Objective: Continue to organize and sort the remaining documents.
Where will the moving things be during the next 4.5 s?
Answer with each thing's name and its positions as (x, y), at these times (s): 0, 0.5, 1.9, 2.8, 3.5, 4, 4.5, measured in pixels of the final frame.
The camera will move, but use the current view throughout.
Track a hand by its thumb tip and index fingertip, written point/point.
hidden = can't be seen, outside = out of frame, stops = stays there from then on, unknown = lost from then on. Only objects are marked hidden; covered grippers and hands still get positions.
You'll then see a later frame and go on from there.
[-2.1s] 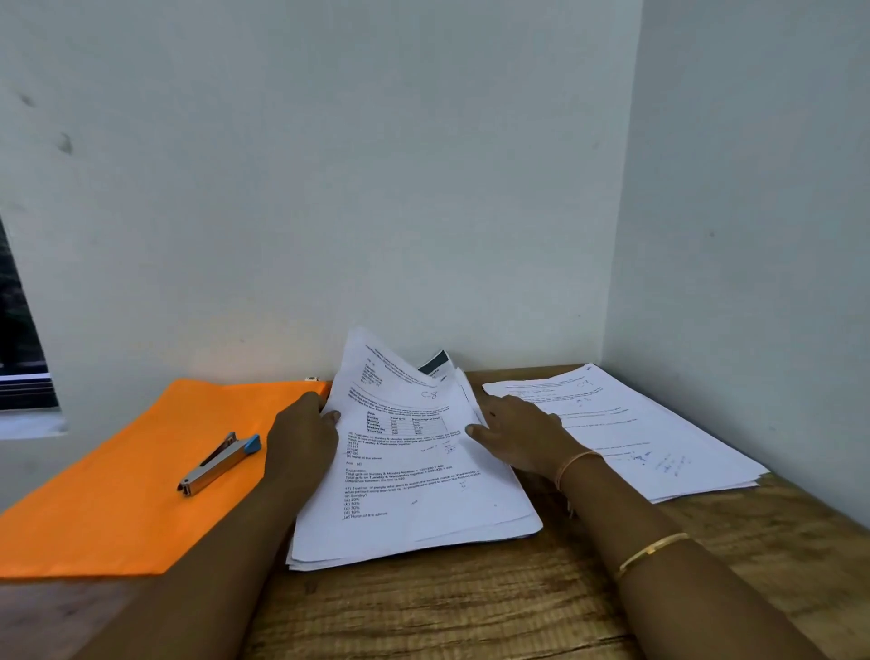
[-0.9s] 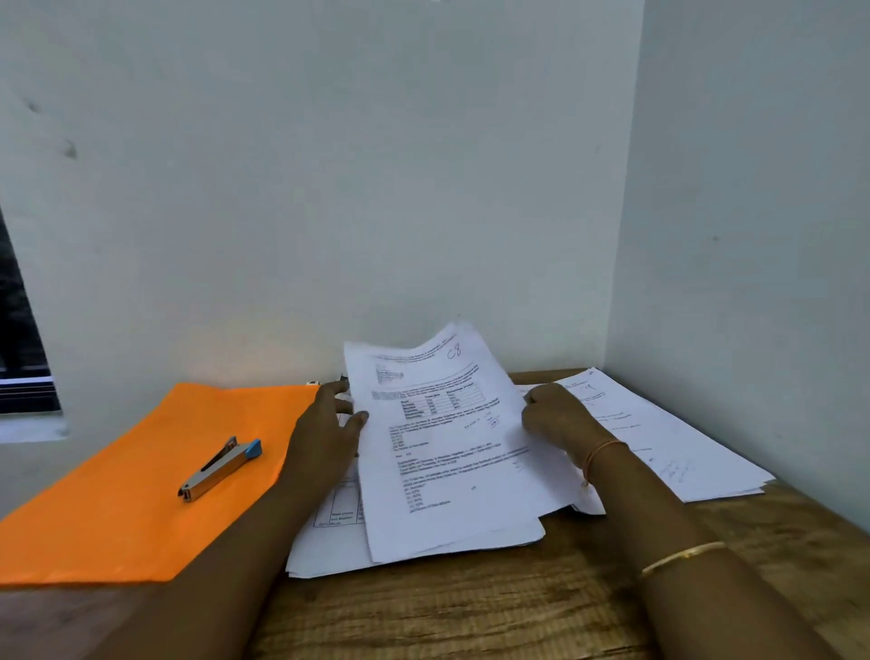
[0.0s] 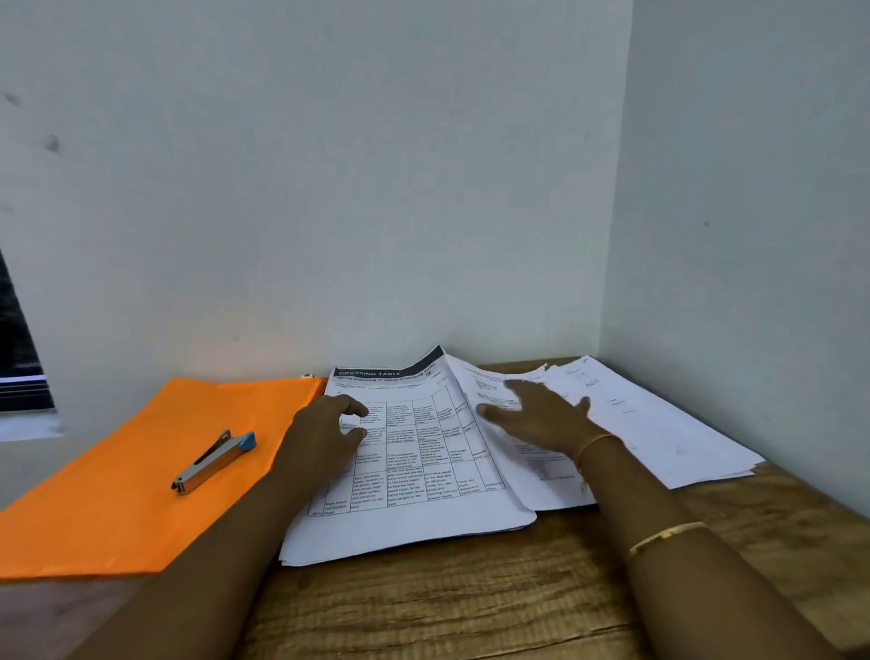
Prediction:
printed question sheet: (557, 442) (592, 429) (608, 424) stops
sheet with large printed table: (405, 460) (405, 460) (402, 454) (398, 421) (404, 410) (461, 390) (558, 418)
left hand: (362, 423)/(365, 404) (364, 426)/(367, 408) (321, 421)/(318, 411) (311, 391)/(312, 379) (312, 383)/(311, 370) (347, 391)/(338, 378) (367, 435)/(347, 414)
right hand: (480, 398)/(507, 378) (496, 412)/(532, 407) (442, 453)/(469, 398) (458, 401)/(486, 351) (484, 411)/(464, 400) (539, 392)/(527, 390) (603, 406)/(604, 398)

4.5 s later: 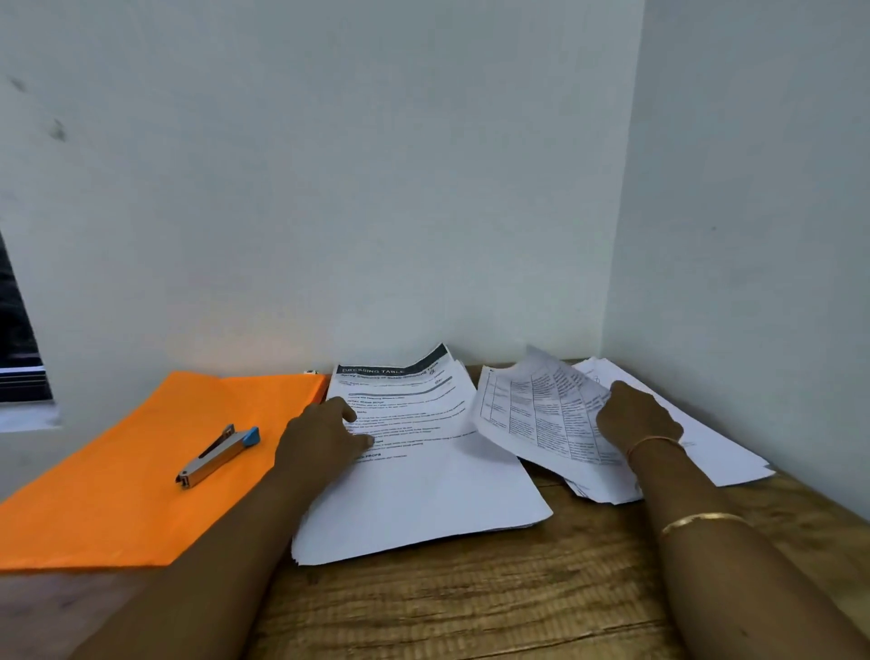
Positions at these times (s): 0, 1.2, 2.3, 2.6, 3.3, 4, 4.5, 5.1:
sheet with large printed table: (564, 419) (623, 423) stops
text sheet with thin grey header: (415, 456) (415, 456) (412, 447) (405, 441) (407, 396) (527, 400) (574, 422) (608, 424)
left hand: (373, 432)/(352, 411) (376, 442)/(347, 412) (356, 407)/(327, 396) (340, 394)/(329, 411) (317, 353)/(317, 380) (359, 391)/(365, 407) (352, 395)/(352, 406) (356, 402)/(360, 409)
right hand: (609, 407)/(609, 400) (490, 389)/(497, 404) (480, 407)/(485, 411) (481, 403)/(490, 418) (485, 377)/(479, 380) (599, 377)/(597, 371) (612, 413)/(626, 394) (492, 417)/(507, 399)

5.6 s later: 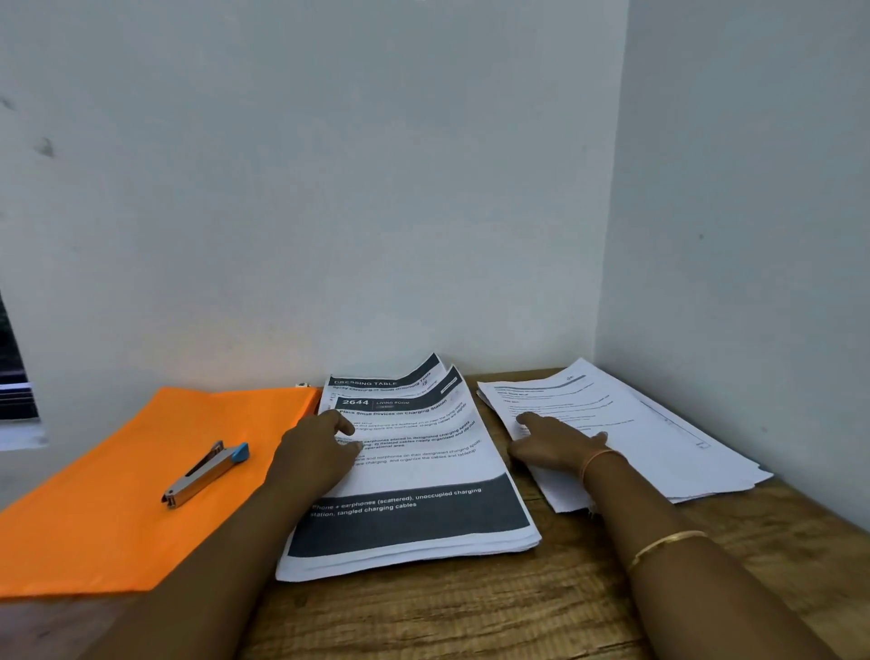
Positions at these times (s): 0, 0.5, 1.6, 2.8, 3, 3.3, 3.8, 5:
text sheet with thin grey header: (612, 435) (636, 430) (636, 430) (636, 430) (636, 430) (636, 430) (636, 430) hidden
sheet 2644, charging station: (408, 471) (405, 468) (412, 442) (413, 405) (411, 399) (450, 393) (541, 427) (620, 428)
left hand: (359, 438)/(350, 424) (364, 456)/(336, 407) (362, 421)/(323, 395) (330, 374)/(327, 364) (325, 372)/(321, 363) (331, 384)/(326, 372) (329, 408)/(328, 391) (351, 440)/(347, 423)
right hand: (509, 445)/(518, 414) (456, 420)/(468, 405) (480, 408)/(476, 419) (470, 410)/(448, 390) (486, 417)/(458, 388) (538, 394)/(523, 396) (592, 421)/(591, 418) (534, 444)/(533, 431)

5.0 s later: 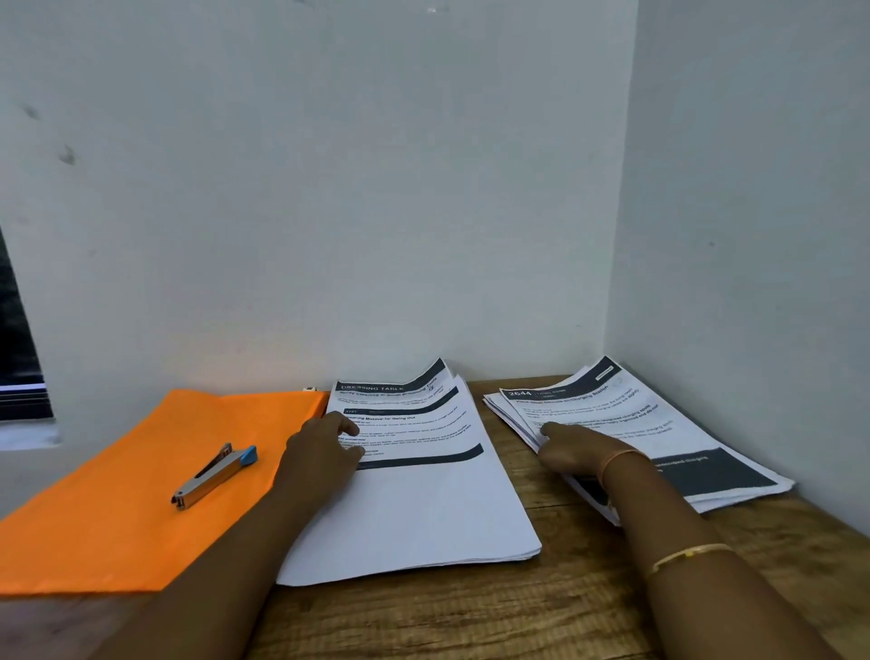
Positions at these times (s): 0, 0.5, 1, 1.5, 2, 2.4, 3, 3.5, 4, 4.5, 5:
sheet 2644, charging station: (628, 435) (750, 463) stops
sheet 3727, preparing makeup: (408, 479) (423, 486) (416, 468) (422, 432) (425, 417) (425, 417) (446, 414) (523, 425) (590, 448) (602, 456) (626, 454)
left hand: (358, 444)/(354, 427) (357, 458)/(330, 416) (330, 409)/(328, 415) (333, 377)/(336, 372) (335, 371)/(341, 367) (334, 374)/(340, 368) (349, 378)/(347, 370) (372, 399)/(377, 388) (370, 405)/(379, 401) (369, 409)/(374, 404) (366, 444)/(355, 431)
right hand: (541, 450)/(541, 438) (472, 439)/(467, 418) (473, 438)/(466, 406) (487, 400)/(487, 382) (500, 381)/(497, 367) (493, 404)/(482, 398) (517, 399)/(508, 392) (595, 397)/(585, 397) (633, 424)/(631, 432) (479, 421)/(502, 419) (515, 458)/(522, 441)

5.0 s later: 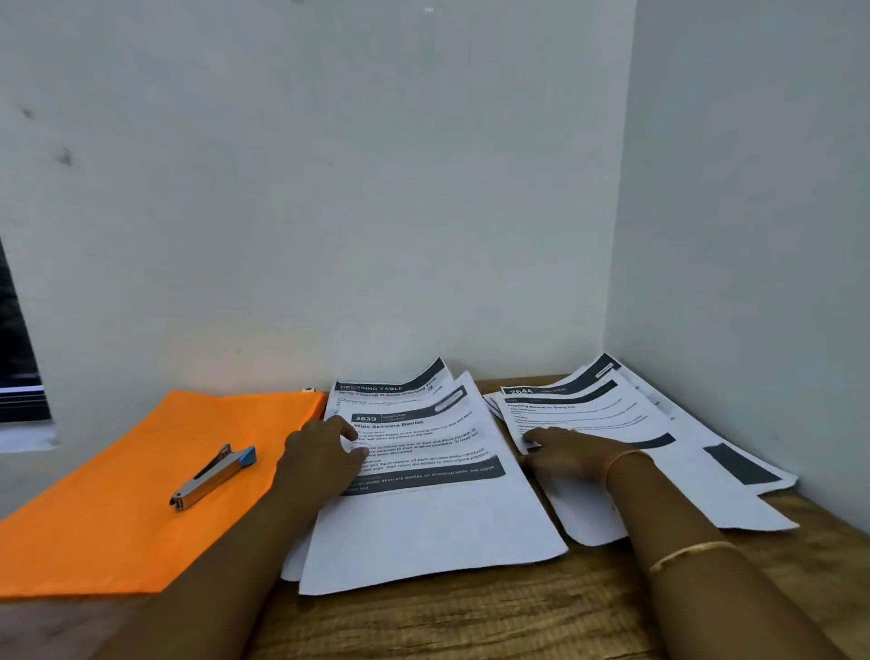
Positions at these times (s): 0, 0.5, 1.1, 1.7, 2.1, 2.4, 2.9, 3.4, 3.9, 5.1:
sheet 3639, wipe skincare bottles: (424, 484) (424, 484) (419, 484) (424, 478) (432, 481) (434, 482) (451, 423) (440, 385) (438, 377) (471, 399)
left hand: (365, 444)/(354, 431) (386, 458)/(354, 441) (390, 463)/(353, 431) (406, 463)/(360, 392) (410, 472)/(380, 411) (418, 473)/(379, 404) (401, 429)/(361, 384) (365, 389)/(356, 360) (361, 381)/(351, 353) (373, 416)/(376, 409)
right hand: (515, 458)/(522, 440) (524, 431)/(535, 437) (471, 434)/(479, 421) (488, 419)/(499, 446) (517, 401)/(521, 426) (494, 421)/(503, 429) (535, 373)/(532, 377) (539, 360)/(539, 368) (521, 368)/(518, 377) (565, 398)/(559, 397)

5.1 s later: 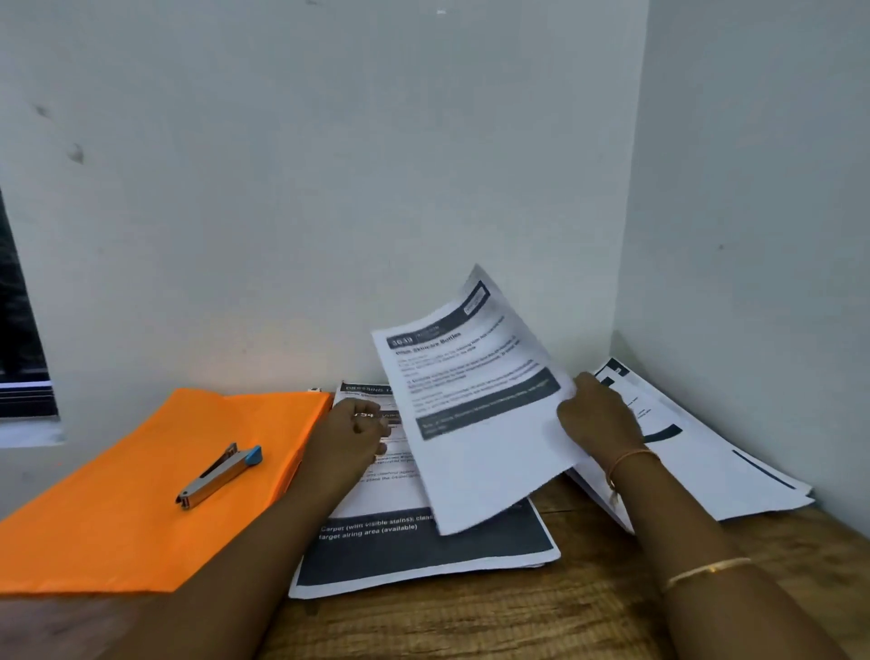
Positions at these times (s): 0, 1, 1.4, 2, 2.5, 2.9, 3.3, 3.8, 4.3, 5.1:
sheet 3639, wipe skincare bottles: (478, 401) (594, 451) (621, 453) (646, 443) stops
sheet 2754, deep clean carpet: (394, 493) (394, 493) (394, 493) (394, 493) (418, 480) (431, 476) (450, 457) (445, 420) (435, 410) (480, 415)
stack of remaining printed sheets: (363, 392) (363, 392) (363, 392) (363, 392) (363, 392) (363, 392) (353, 524) (347, 510) (361, 495) (381, 475)
left hand: (378, 417)/(382, 410) (376, 447)/(366, 433) (378, 448)/(366, 433) (380, 452)/(366, 434) (387, 464)/(363, 440) (394, 457)/(360, 431) (382, 428)/(355, 388) (367, 396)/(358, 384) (356, 389)/(352, 389) (351, 410)/(343, 428)
right hand: (572, 402)/(566, 401) (489, 449)/(507, 436) (507, 439)/(540, 421) (536, 420)/(537, 415) (472, 430)/(477, 424) (496, 422)/(506, 437) (518, 403)/(517, 416) (520, 388)/(514, 401) (513, 398)/(500, 396) (552, 389)/(543, 390)

